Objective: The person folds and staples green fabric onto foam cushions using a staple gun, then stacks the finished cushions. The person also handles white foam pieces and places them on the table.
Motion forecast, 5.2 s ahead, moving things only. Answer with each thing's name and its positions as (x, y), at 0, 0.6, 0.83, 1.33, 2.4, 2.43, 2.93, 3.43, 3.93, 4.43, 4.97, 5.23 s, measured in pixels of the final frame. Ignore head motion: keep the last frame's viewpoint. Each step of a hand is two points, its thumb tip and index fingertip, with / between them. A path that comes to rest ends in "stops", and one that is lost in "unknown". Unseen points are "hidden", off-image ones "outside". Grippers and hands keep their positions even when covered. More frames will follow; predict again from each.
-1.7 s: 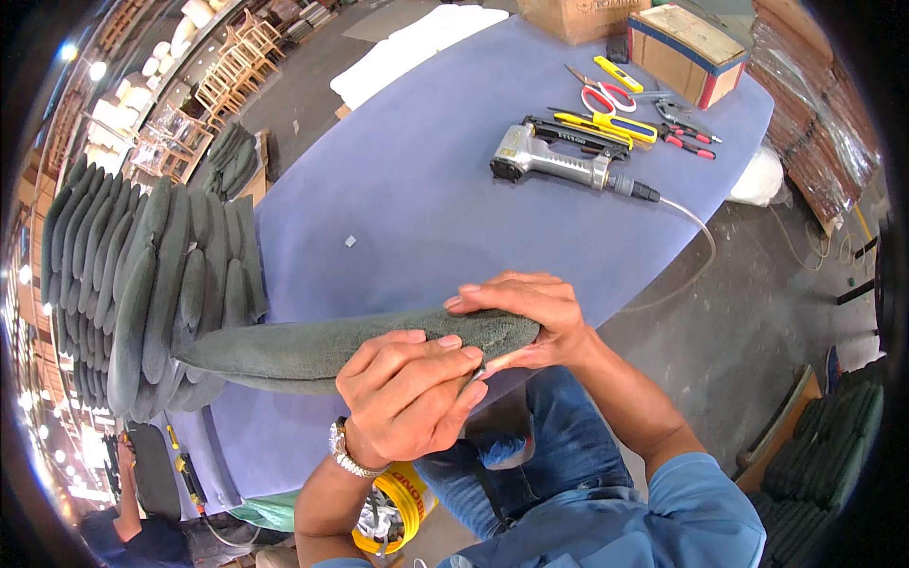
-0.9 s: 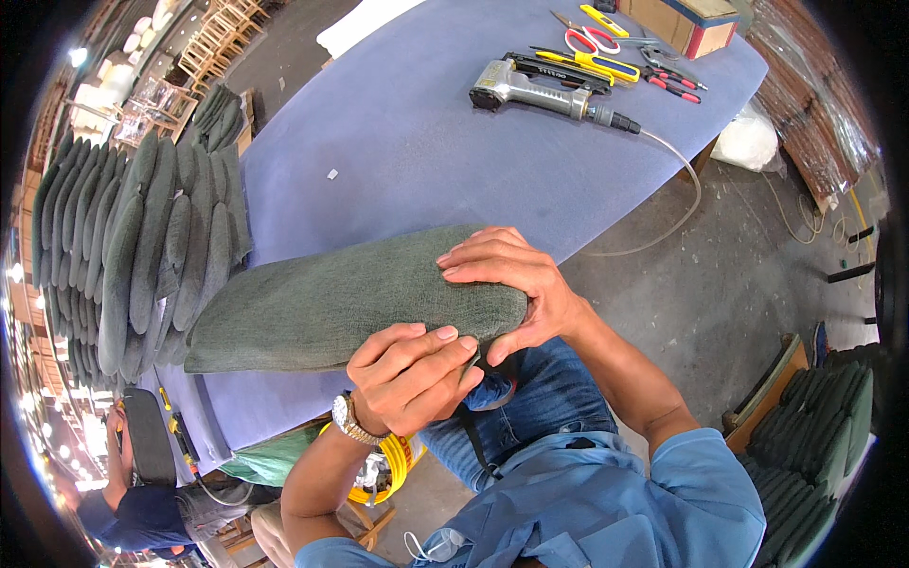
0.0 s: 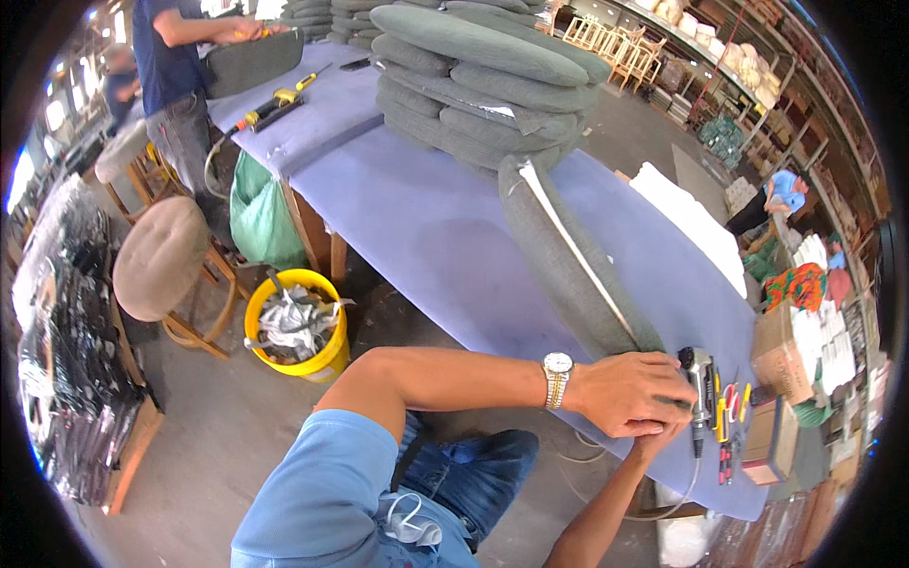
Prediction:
green fabric-covered cushion: (585, 277) (616, 280) (610, 274) (624, 301) (563, 359) (565, 358) (583, 325) (586, 319) (577, 310) (599, 289) (553, 274) (556, 295)
left hand: (658, 435)/(676, 424) outside outside/(686, 560) (543, 223)/(548, 171) (452, 348)/(486, 344) (452, 351)/(487, 347) (422, 266)/(473, 279) (429, 274)/(464, 265) (443, 301)/(443, 259) (434, 249)/(430, 220) (402, 280)/(389, 232) (423, 302)/(414, 260)
right hand: (675, 406)/(673, 382) (710, 401)/(702, 374) (708, 400)/(703, 370) (701, 417)/(704, 386) (486, 406)/(503, 359) (487, 399)/(499, 356) (492, 305)/(486, 282) (485, 289)/(485, 275) (476, 275)/(481, 268) (484, 250)/(499, 227) (726, 403)/(724, 405) (716, 398)/(718, 402)

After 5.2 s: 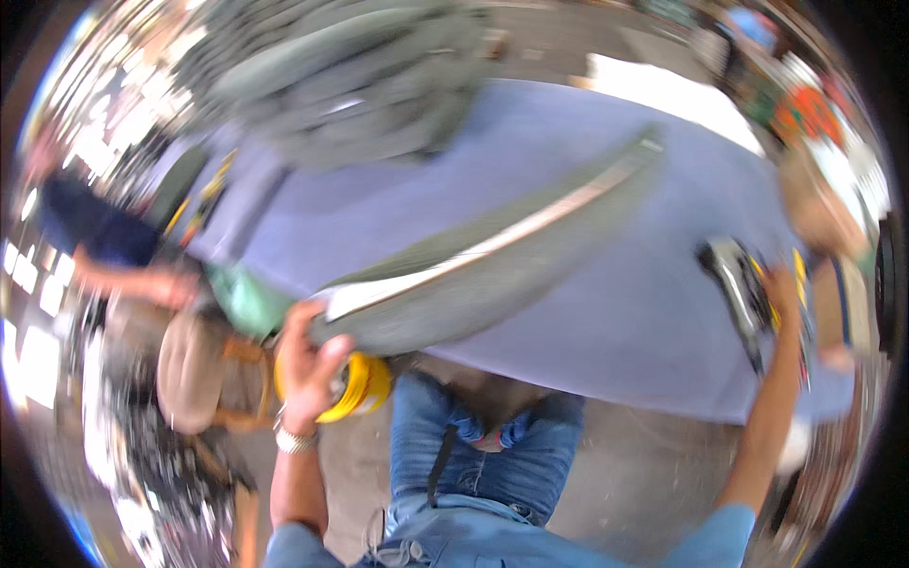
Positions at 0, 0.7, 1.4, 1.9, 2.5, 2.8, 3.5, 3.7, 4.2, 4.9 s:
green fabric-covered cushion: (490, 263) (492, 304) (518, 330) (532, 326) (527, 325) (526, 326) (520, 316) (521, 314) (531, 313) (500, 281)
yellow-handled utility knife: (785, 309) (813, 306) (485, 467) (428, 437) (427, 434) (427, 434) (418, 422) (421, 414) (431, 419) (658, 324)
left hand: (345, 342)/(323, 306) (401, 374)/(384, 348) (404, 423)/(386, 379) (404, 426)/(386, 384) (407, 432)/(387, 391) (408, 434)/(388, 391) (404, 428)/(383, 379) (402, 420)/(384, 371) (402, 419)/(381, 371) (385, 349)/(367, 294)
right hand: (762, 274)/(767, 278) (824, 341)/(823, 325) (494, 489)/(512, 439) (452, 449)/(478, 423) (448, 446)/(479, 419) (447, 451)/(471, 420) (434, 443)/(457, 409) (439, 436)/(465, 405) (447, 443)/(474, 406) (666, 344)/(671, 318)

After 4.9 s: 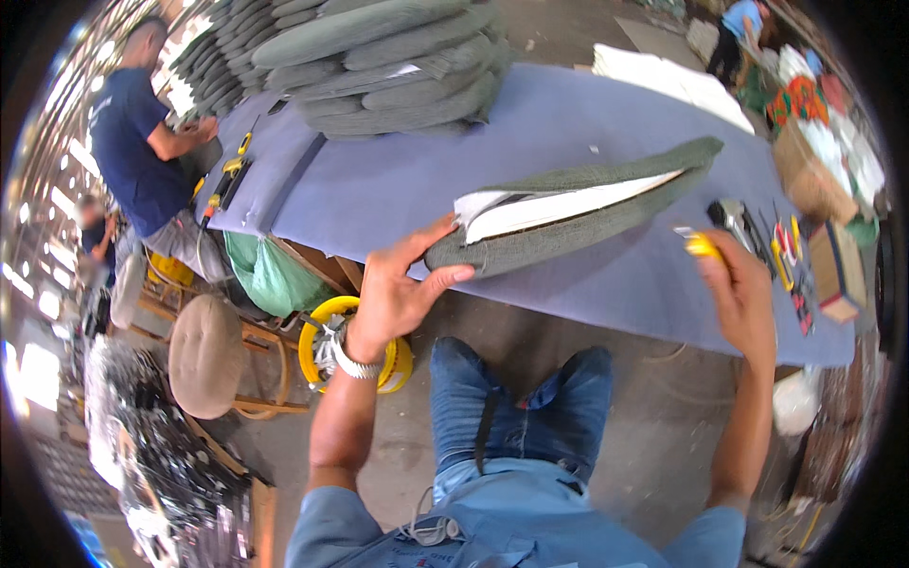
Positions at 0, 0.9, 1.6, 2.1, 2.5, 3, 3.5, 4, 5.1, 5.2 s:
green fabric-covered cushion: (575, 210) (568, 193) (553, 200) (564, 199) (568, 202) (577, 224) (575, 221) (565, 189) (581, 194) (587, 198)
yellow-handled utility knife: (700, 246) (787, 302) stops
left hand: (468, 277)/(450, 225) (458, 226)/(455, 183) (449, 250)/(438, 215) (449, 245)/(432, 206) (435, 252)/(417, 218) (441, 285)/(418, 254) (441, 297)/(411, 269) (476, 253)/(447, 217) (534, 275)/(498, 244) (537, 280)/(504, 249)
right hand: (706, 265)/(706, 247) (481, 208)/(441, 170) (443, 212)/(445, 204) (457, 212)/(437, 190) (433, 214)/(446, 204) (441, 248)/(444, 232) (441, 246)/(444, 232) (487, 212)/(465, 200) (538, 247)/(529, 227) (544, 257)/(534, 234)

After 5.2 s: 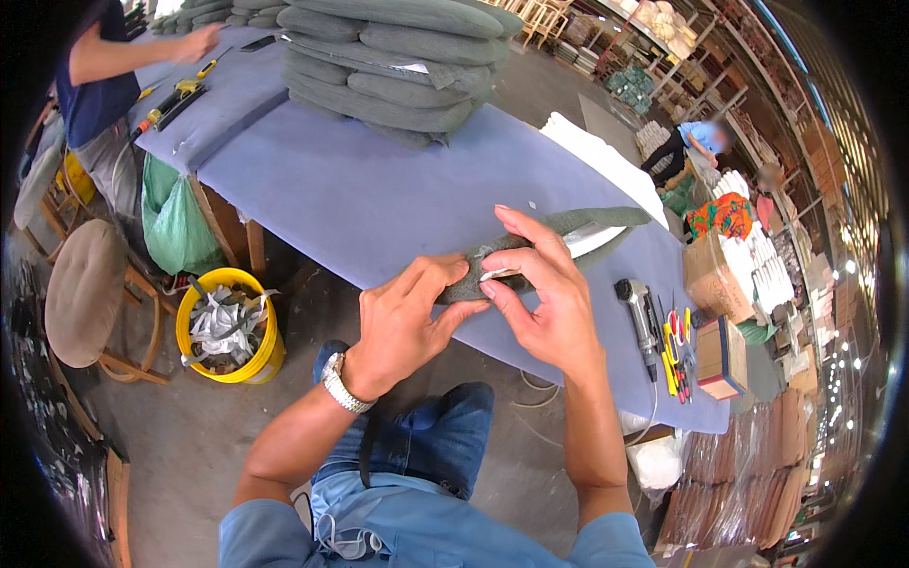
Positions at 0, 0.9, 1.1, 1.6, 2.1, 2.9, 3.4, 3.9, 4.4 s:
green fabric-covered cushion: (547, 248) (558, 249) (559, 248) (561, 246) (538, 234) (544, 248) (542, 257) (538, 263) (543, 270)
silver pneumatic staple gun: (641, 318) (641, 318) (641, 318) (641, 318) (639, 315) (620, 349) (527, 361) (511, 372) (516, 382)
left hand: (474, 308)/(457, 271) (473, 305)/(472, 269) (468, 305)/(468, 270) (461, 301)/(456, 269) (437, 291)/(429, 255) (450, 311)/(451, 277) (451, 319)/(454, 284) (436, 328)/(441, 295) (438, 336)/(447, 304)
right hand: (491, 288)/(492, 265) (485, 285)/(491, 285) (483, 286)/(487, 285) (496, 302)/(496, 280) (637, 345)/(651, 326) (600, 371)/(598, 362) (489, 390)/(498, 361) (470, 399)/(474, 370) (479, 406)/(486, 367)

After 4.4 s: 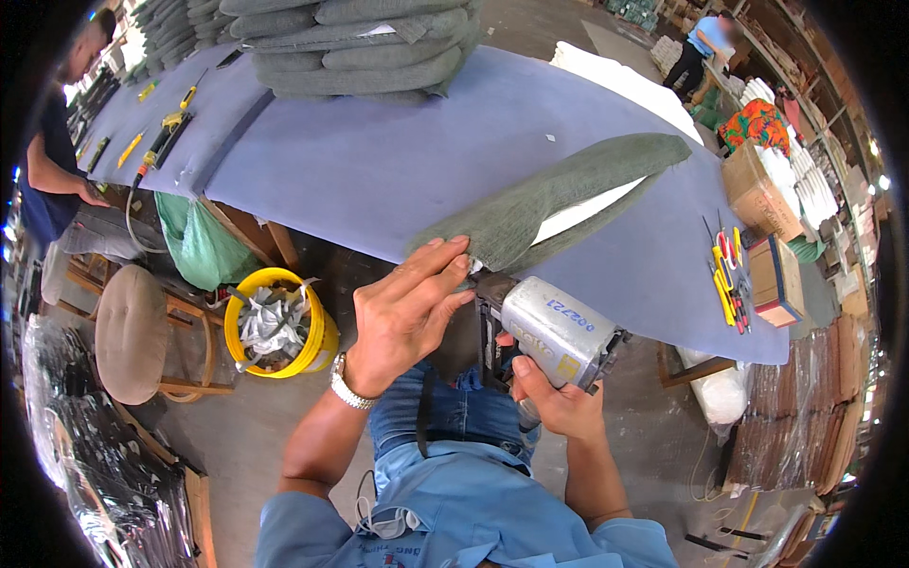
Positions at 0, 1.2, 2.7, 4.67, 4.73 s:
green fabric-covered cushion: (561, 206) (561, 204) (560, 199) (539, 235) (537, 236)
silver pneumatic staple gun: (547, 337) (532, 347) (525, 338) (516, 372) (515, 373)
left hand: (462, 296)/(462, 262) (453, 296)/(452, 265) (444, 277)/(452, 225) (444, 303)/(460, 255) (444, 302)/(459, 254)
right hand: (515, 364)/(518, 322) (493, 378)/(495, 348) (482, 367)/(484, 337) (472, 390)/(470, 368) (472, 388)/(473, 362)

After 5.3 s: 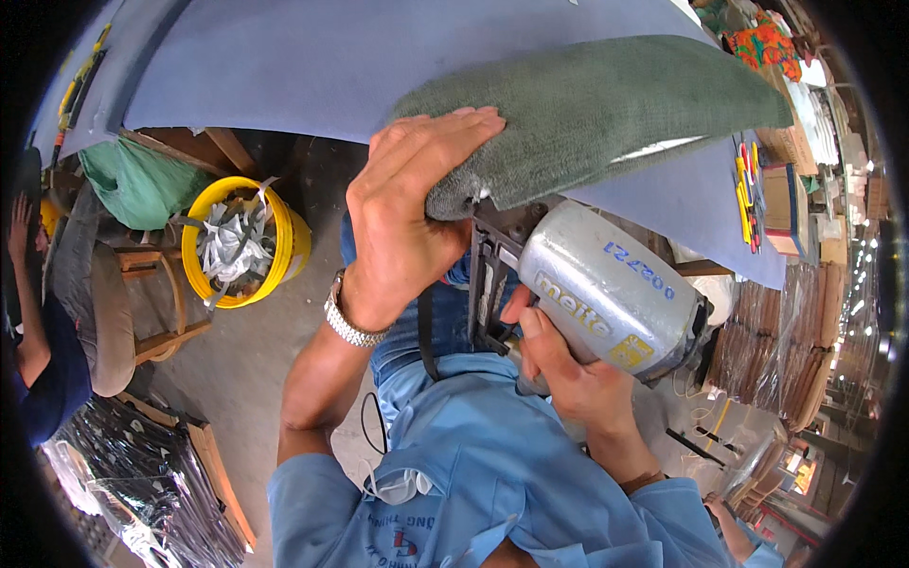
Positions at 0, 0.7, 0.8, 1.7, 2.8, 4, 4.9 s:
green fabric-covered cushion: (589, 121) (619, 66) (612, 53) (639, 48) (629, 85) (636, 76) (627, 15)
silver pneumatic staple gun: (589, 291) (675, 232) (697, 209) (699, 190) stops
left hand: (463, 190)/(497, 127) (491, 110)/(460, 26) (485, 106)/(446, 21) (447, 77)/(416, 2) (418, 183)/(362, 123) (523, 147)/(520, 66) (495, 85)/(494, 25)
right hand: (515, 338)/(501, 302) (645, 257)/(661, 223) (683, 227)/(703, 201) (494, 32)/outside (449, 102)/(455, 75) (592, 131)/(575, 96) (525, 58)/(530, 35)

